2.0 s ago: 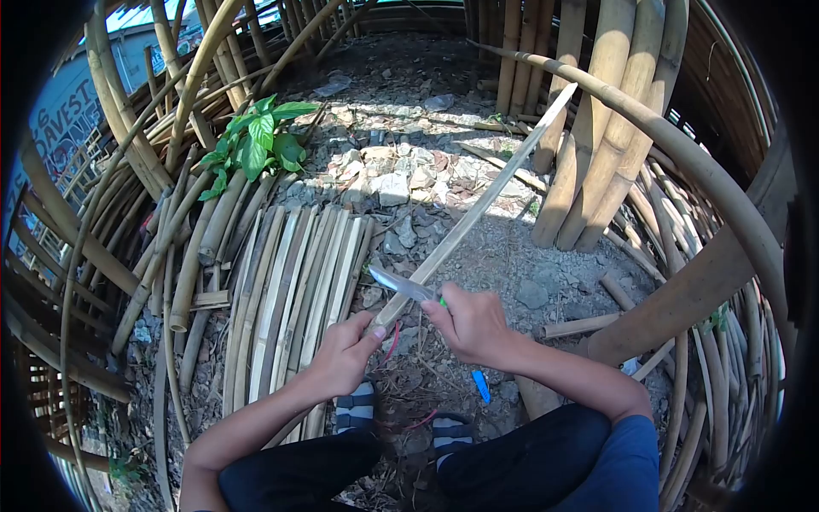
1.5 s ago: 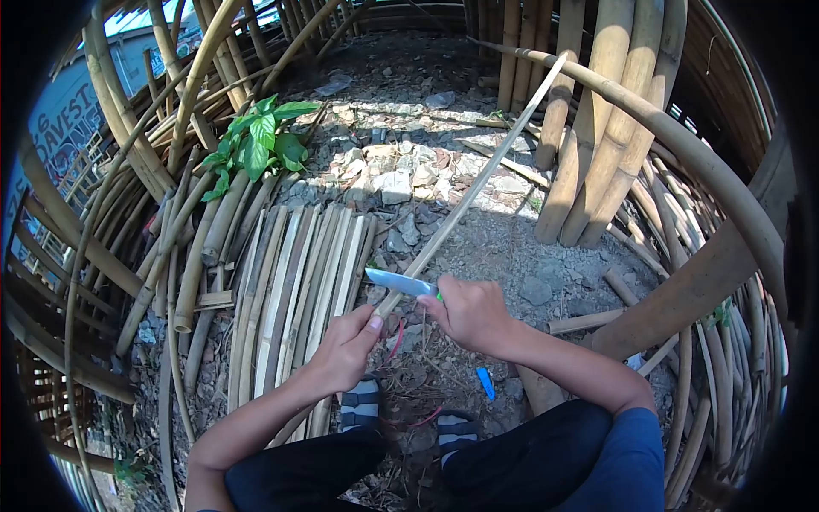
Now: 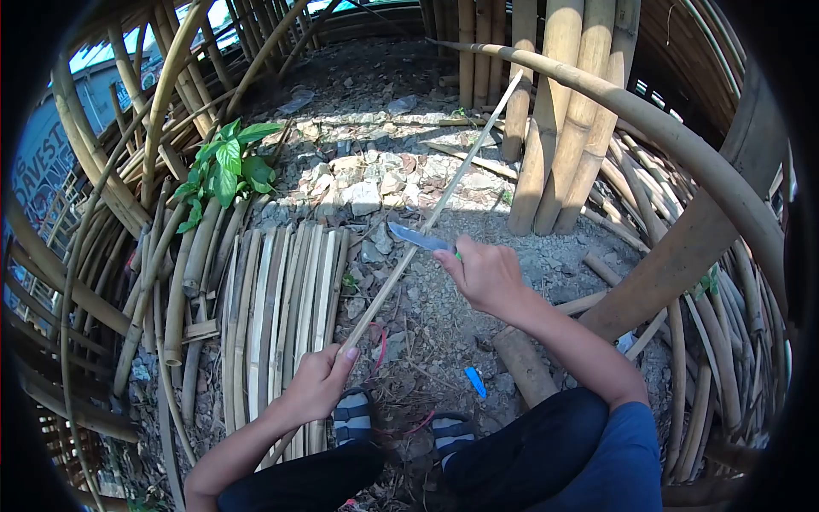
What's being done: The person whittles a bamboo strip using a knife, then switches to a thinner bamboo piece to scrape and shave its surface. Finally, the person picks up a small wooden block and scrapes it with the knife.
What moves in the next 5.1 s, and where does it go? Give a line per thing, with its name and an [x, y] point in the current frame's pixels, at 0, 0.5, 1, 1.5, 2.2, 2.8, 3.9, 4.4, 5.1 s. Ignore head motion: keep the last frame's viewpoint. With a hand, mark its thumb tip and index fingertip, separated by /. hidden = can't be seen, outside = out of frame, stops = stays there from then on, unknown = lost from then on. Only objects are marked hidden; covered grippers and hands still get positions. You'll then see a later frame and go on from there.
long flat bamboo strip: [433, 219] [434, 248] [417, 302] [418, 355] stops
green-handled knife: [435, 244] [486, 211] [431, 329] [402, 383] [436, 349] [420, 361] [515, 326] [545, 323] [551, 333]
left hand: [353, 349]/[344, 372] [339, 370]/[327, 391] [341, 378]/[321, 395] [357, 411]/[339, 425] [353, 414]/[336, 433] stops
right hand: [437, 255]/[465, 259] [495, 222]/[503, 245] [437, 339]/[449, 345] [409, 389]/[421, 390] [440, 353]/[446, 363] [425, 364]/[433, 374] [516, 332]/[506, 339] [543, 325]/[543, 326] [561, 326]/[559, 333]

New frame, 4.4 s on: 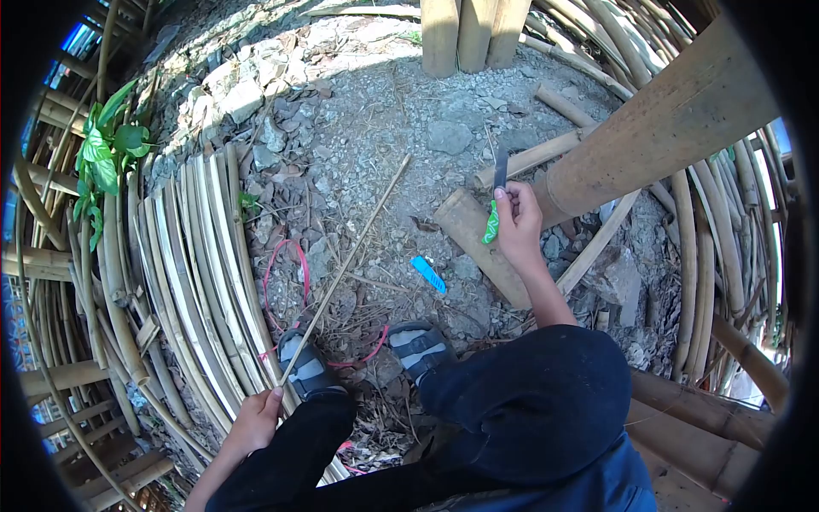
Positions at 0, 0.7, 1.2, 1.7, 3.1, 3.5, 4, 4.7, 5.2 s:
green-handled knife: [498, 189] [510, 207] [505, 198] [509, 200] [540, 189] [532, 194] [510, 205] [502, 214] [526, 201]
right hand: [495, 193]/[497, 194] [524, 195]/[523, 204] [518, 185]/[519, 197] [541, 194]/[534, 202] [548, 186]/[549, 196] [541, 188]/[545, 206] [514, 191]/[518, 205] [505, 200]/[515, 215] [546, 181]/[511, 197]

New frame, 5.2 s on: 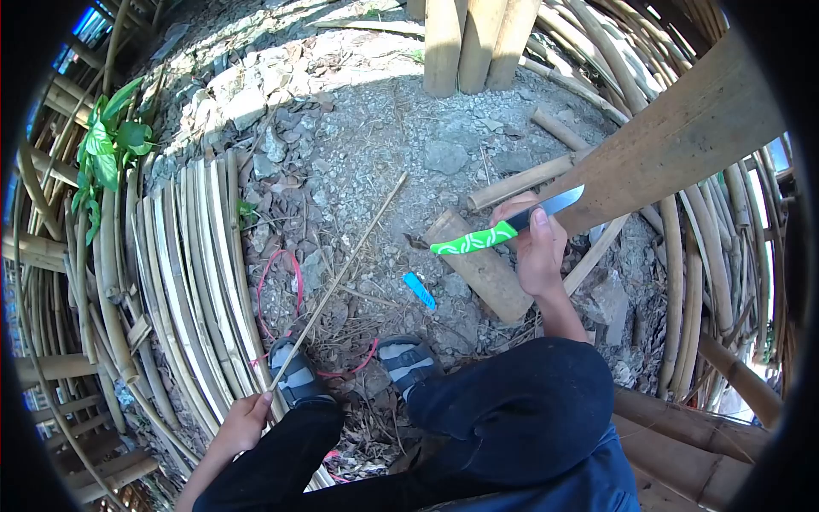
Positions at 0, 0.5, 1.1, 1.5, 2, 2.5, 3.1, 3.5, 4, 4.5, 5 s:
long flat bamboo strip: [334, 287] [329, 292] [331, 278] [331, 280] [328, 282] [331, 283] [332, 280] [328, 284] [324, 284] [320, 248] [324, 252]
green-handled knife: [514, 225] [379, 288] [323, 310] [319, 332] [340, 310] [335, 298] [355, 261] [364, 235] [359, 267] [377, 204] [376, 200]
left hand: [266, 392]/[267, 419] [268, 392]/[267, 418] [274, 378]/[277, 408] [275, 378]/[275, 410] [274, 379]/[272, 410] [275, 382]/[275, 410] [271, 384]/[272, 414] [267, 390]/[267, 421] [256, 387]/[261, 409] [235, 384]/[230, 398] [238, 391]/[231, 404]
right hand: [534, 207]/[501, 221] [383, 261]/[364, 293] [328, 321]/[345, 323] [319, 339]/[343, 332] [337, 316]/[361, 312] [334, 304]/[360, 301] [354, 267]/[377, 272] [367, 239]/[386, 257] [360, 273]/[374, 275] [380, 212]/[400, 214] [381, 212]/[400, 217]

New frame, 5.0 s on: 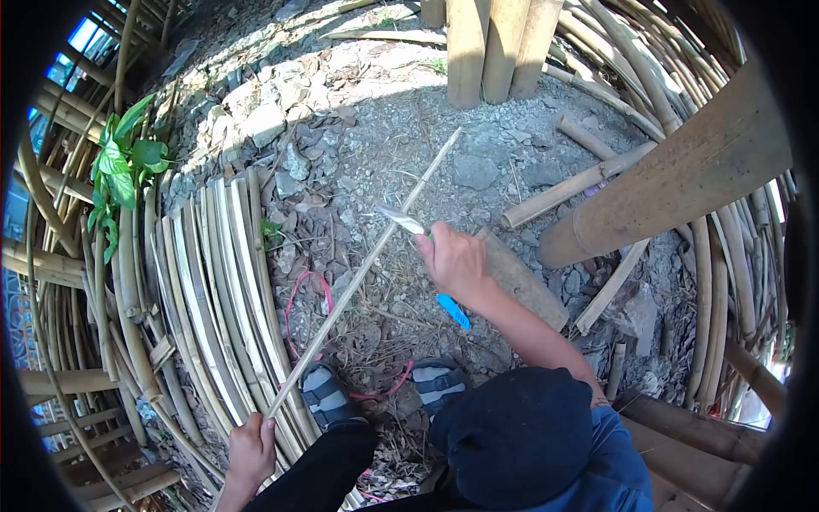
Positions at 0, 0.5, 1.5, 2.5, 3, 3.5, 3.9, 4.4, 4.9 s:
long flat bamboo strip: [357, 278] [354, 274] [352, 280] [349, 295] [340, 311] [341, 313] [341, 314] [341, 313] [339, 301]
green-handled knife: [412, 225] [450, 175] [475, 163] [462, 172] [354, 352] [354, 337] [334, 372] [335, 357] [335, 359]
left hand: [271, 422]/[264, 434] [267, 424]/[263, 434] [270, 425]/[266, 439] [272, 423]/[266, 436] [295, 410]/[281, 425] [300, 407]/[289, 426] stops
right hand: [418, 238]/[438, 242] [453, 187]/[472, 196] [481, 157]/[475, 188] [470, 183]/[481, 197] [361, 364]/[375, 359] [362, 347]/[378, 344] [343, 379]/[359, 371] [343, 369]/[360, 360] [346, 362]/[364, 355]

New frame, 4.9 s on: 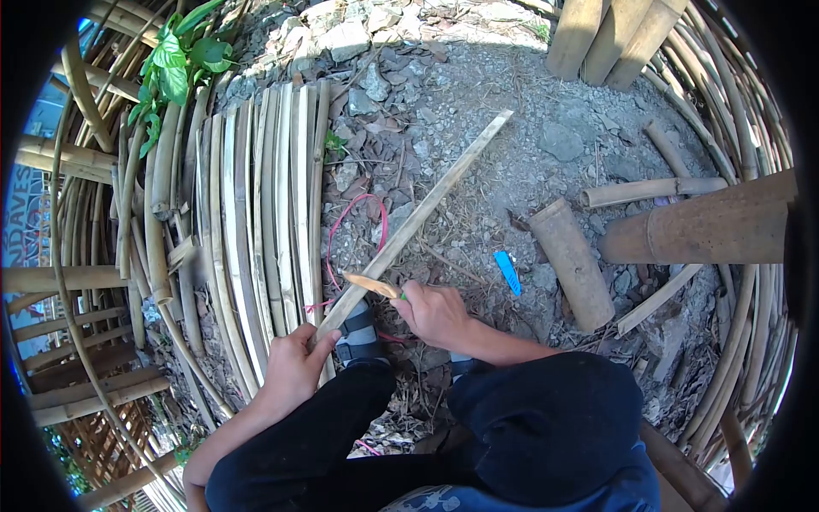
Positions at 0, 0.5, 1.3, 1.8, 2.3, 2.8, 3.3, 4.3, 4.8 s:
long flat bamboo strip: [409, 228] [406, 223] [420, 211] [414, 202] [410, 194] [417, 194] [433, 196] [440, 181] [444, 190]
green-handled knife: [385, 291] [423, 236] [379, 292] [367, 304] [399, 252] [448, 187] [497, 140] [474, 183] [477, 184]
right hand: [398, 296]/[417, 294] [433, 246]/[447, 247] [385, 300]/[411, 291] [379, 313]/[398, 306] [406, 264]/[426, 264] [452, 201]/[473, 206] [503, 157]/[516, 171] [482, 198]/[502, 207] [493, 194]/[512, 197]

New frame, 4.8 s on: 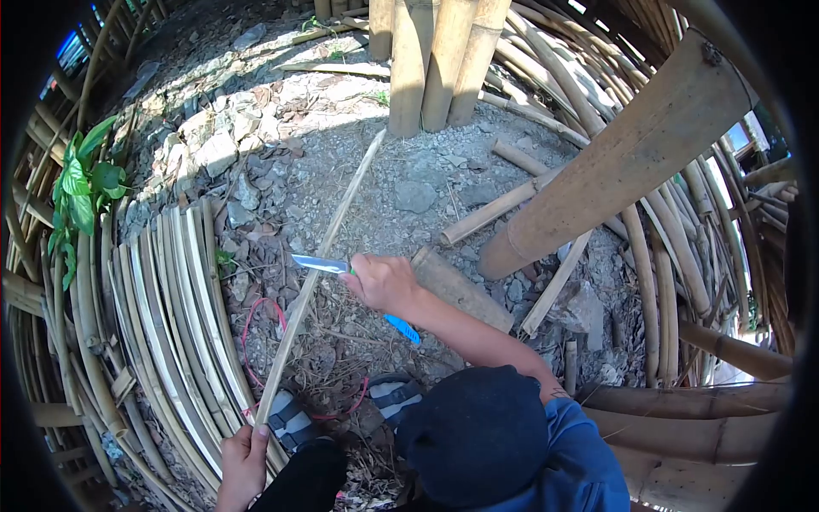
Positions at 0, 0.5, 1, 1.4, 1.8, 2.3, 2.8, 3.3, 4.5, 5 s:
long flat bamboo strip: [311, 279] [318, 286] [317, 281] [322, 275] [322, 278] [325, 284] [330, 287] [318, 286] [295, 293] [274, 282]
green-handled knife: [334, 266] [339, 263] [340, 252] [318, 297] [369, 192] [380, 187] [402, 195] [472, 166] [281, 411] [277, 379]
left hand: [263, 426]/[262, 452] [265, 435]/[267, 455] [260, 443]/[266, 466] [260, 434]/[267, 461] [259, 438]/[265, 464] [261, 443]/[266, 470] [264, 450]/[269, 476] [256, 444]/[260, 473] [270, 424]/[267, 417] [254, 416]/[258, 410]
right hand: [348, 270]/[366, 266] [346, 282]/[364, 280] [351, 266]/[370, 265] [330, 307]/[353, 299] [381, 205]/[400, 211] [391, 189]/[410, 194] [411, 206]/[426, 209] [481, 166]/[472, 182] [291, 420]/[300, 406] [283, 389]/[299, 377]

